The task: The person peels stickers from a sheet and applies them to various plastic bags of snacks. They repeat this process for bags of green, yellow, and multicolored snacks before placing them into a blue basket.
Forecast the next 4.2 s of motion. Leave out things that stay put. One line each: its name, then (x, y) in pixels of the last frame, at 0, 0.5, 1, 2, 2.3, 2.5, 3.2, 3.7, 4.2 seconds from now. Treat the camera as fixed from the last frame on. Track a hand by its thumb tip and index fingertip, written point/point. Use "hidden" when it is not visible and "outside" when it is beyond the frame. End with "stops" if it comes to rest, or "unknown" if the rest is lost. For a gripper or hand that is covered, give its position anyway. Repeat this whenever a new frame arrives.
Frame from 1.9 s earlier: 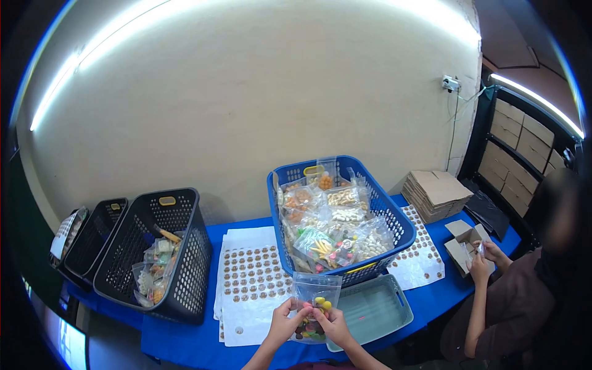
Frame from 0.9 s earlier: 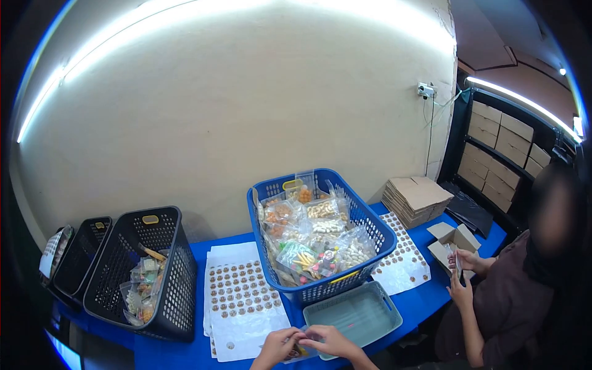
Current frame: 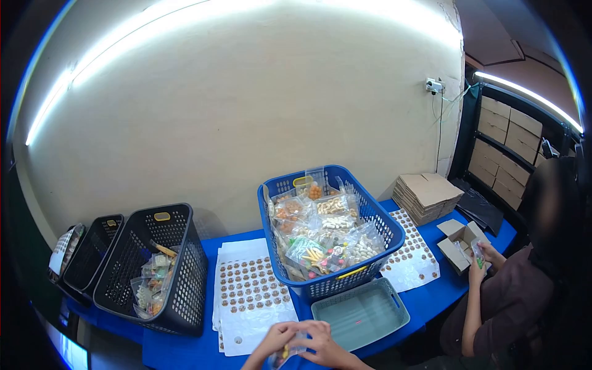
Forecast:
clear bag of multicolored candies: (287, 350) (293, 338) (263, 333) (328, 317) (342, 312) (344, 307) (317, 330) (264, 264) (311, 259)
left hand: (297, 326)/(301, 329) (295, 332)/(291, 333) (266, 322)/(260, 329) (326, 324)/(318, 308) (335, 328)/(326, 306) (320, 326)/(322, 310) (297, 326)/(301, 324) (246, 282)/(246, 271) (284, 317)/(271, 301)
right hand: (298, 349)/(296, 341) (304, 331)/(304, 330) (278, 332)/(283, 332) (350, 324)/(347, 323) (369, 316)/(363, 316) (375, 314)/(369, 314) (344, 330)/(340, 332) (360, 323)/(356, 321) (341, 325)/(338, 324)

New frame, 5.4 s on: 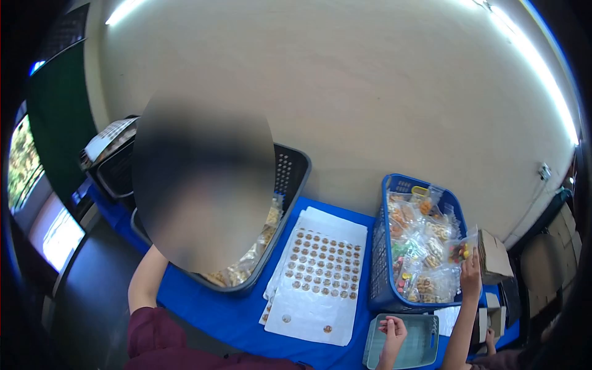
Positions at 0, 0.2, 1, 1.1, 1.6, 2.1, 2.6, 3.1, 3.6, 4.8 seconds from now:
clear bag of multicolored candies: hidden hidden hidden (216, 218) (302, 233) (256, 335) (303, 335) (159, 252) (132, 273) (222, 318)
left hand: (214, 195)/(215, 192) (205, 216)/(209, 210) (215, 237)/(217, 233) (210, 234)/(213, 230) (257, 258)/(263, 254) (283, 313)/(287, 308) (296, 333)/(303, 315) (146, 252)/(159, 242) (126, 276)/(134, 266) (223, 327)/(224, 315)
right hand: (392, 319)/(388, 318) (381, 329)/(377, 327) (339, 337)/(341, 334) (341, 340)/(342, 337) (323, 335)/(339, 324) (266, 355)/(268, 337) (304, 342)/(299, 336) (283, 309)/(281, 308) (291, 291)/(301, 283) (302, 291)/(298, 291)

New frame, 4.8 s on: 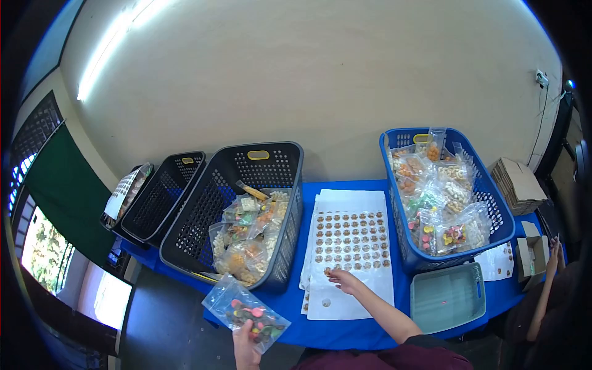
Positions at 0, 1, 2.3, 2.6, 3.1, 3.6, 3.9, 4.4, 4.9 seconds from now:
clear bag of multicolored candies: (246, 314) (412, 303) (402, 309) (405, 306) (406, 305) (404, 300) (405, 301) (325, 290) (333, 278)
small round brown sticker: (327, 271) (413, 309) (400, 314) (402, 310) (404, 309) (403, 306) (405, 305) (328, 294) (332, 279)
left hand: (248, 322)/(249, 311) (411, 313)/(410, 303) (402, 321)/(401, 308) (406, 321)/(403, 307) (403, 310)/(404, 305) (401, 304)/(403, 300) (405, 310)/(405, 299) (329, 299)/(331, 289) (327, 276)/(332, 275)
right hand: (329, 272)/(327, 273) (421, 314)/(435, 294) (408, 316)/(406, 306) (411, 310)/(408, 304) (410, 313)/(407, 301) (404, 315)/(407, 298) (412, 306)/(410, 296) (329, 292)/(332, 288) (336, 277)/(337, 272)

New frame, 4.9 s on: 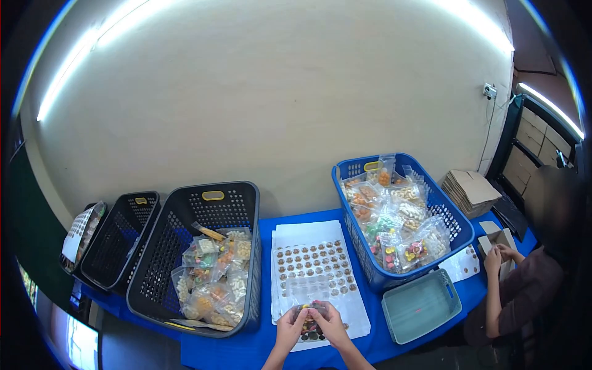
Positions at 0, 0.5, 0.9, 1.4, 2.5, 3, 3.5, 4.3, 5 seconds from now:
clear bag of multicolored candies: (310, 311) (322, 311) (330, 314) (343, 311) (336, 312) (363, 306) (392, 310) (375, 331) (326, 312)
small round brown sticker: (309, 312) (324, 313) (332, 315) (343, 313) (336, 313) (363, 310) (393, 311) (370, 337) hidden
left hand: (304, 311)/(308, 308) (320, 314)/(322, 311) (329, 322)/(325, 316) (338, 313)/(338, 310) (331, 312)/(331, 312) (360, 308)/(357, 310) (392, 318)/(389, 316) (374, 317)/(371, 317) (319, 296)/(317, 298)
right hand: (313, 310)/(312, 305) (325, 316)/(326, 311) (334, 315)/(330, 314) (344, 318)/(343, 312) (339, 315)/(339, 311) (363, 316)/(361, 310) (397, 309)/(393, 307) (393, 317)/(392, 309) (341, 318)/(345, 316)

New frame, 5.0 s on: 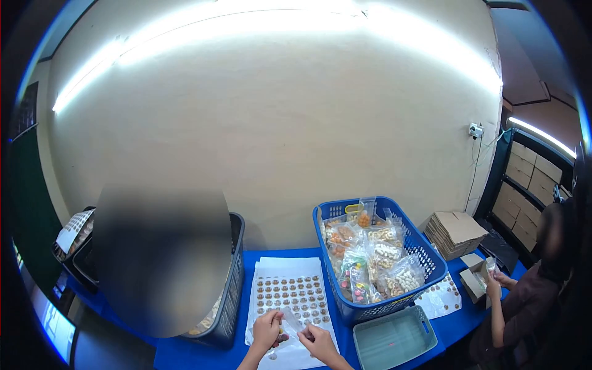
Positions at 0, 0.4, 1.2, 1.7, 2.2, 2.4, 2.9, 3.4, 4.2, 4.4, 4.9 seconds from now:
clear bag of multicolored candies: (287, 329) (303, 336) (297, 355) (283, 349) (277, 348) (275, 344) (382, 325) (363, 334) (353, 278) stops
small round brown sticker: hidden hidden hidden hidden hidden hidden hidden (402, 321) (387, 271) (387, 271) hidden
left hand: (281, 315)/(281, 317) (299, 318)/(298, 321) (291, 347)/(293, 350) (272, 330)/(271, 337) (261, 329)/(261, 337) (259, 320)/(265, 332) (332, 335)/(343, 330) (377, 333)/(375, 323) (358, 292)/(349, 287) (346, 307)/(332, 299) (254, 350)/(254, 344)
right hand: (299, 336)/(304, 336) (315, 344)/(318, 345) (296, 347)/(305, 344) (271, 353)/(278, 357) (277, 360)/(282, 360) (292, 353)/(284, 353) (380, 334)/(369, 338) (389, 350)/(386, 354) (389, 347)/(386, 348) (389, 350)/(386, 350) (356, 350)/(355, 348)

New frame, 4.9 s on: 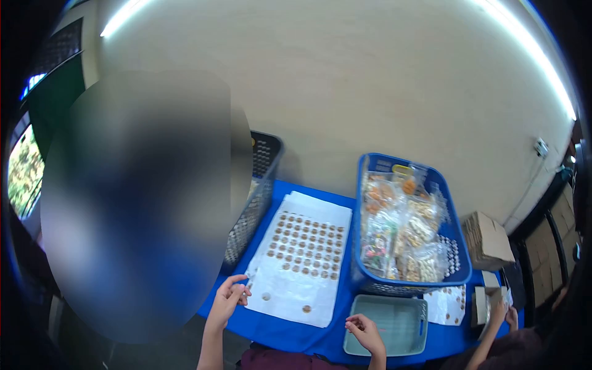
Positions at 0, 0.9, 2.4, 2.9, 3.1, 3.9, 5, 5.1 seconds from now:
clear bag of multicolored candies: hidden hidden hidden (214, 160) (228, 265) (280, 286) (237, 295) (232, 291)
left hand: (243, 286)/(246, 278) (195, 169)/(198, 169) (212, 229)/(211, 218) (199, 166)/(200, 154) (189, 235)/(187, 219) (241, 287)/(252, 293) (229, 287)/(237, 289) (225, 284)/(233, 286)
right hand: (348, 324)/(348, 321) (329, 300)/(319, 292) (304, 322)/(302, 321) (291, 316)/(286, 315) (258, 304)/(257, 299) (277, 308)/(274, 309) (275, 278)/(288, 266) (277, 278)/(289, 266)

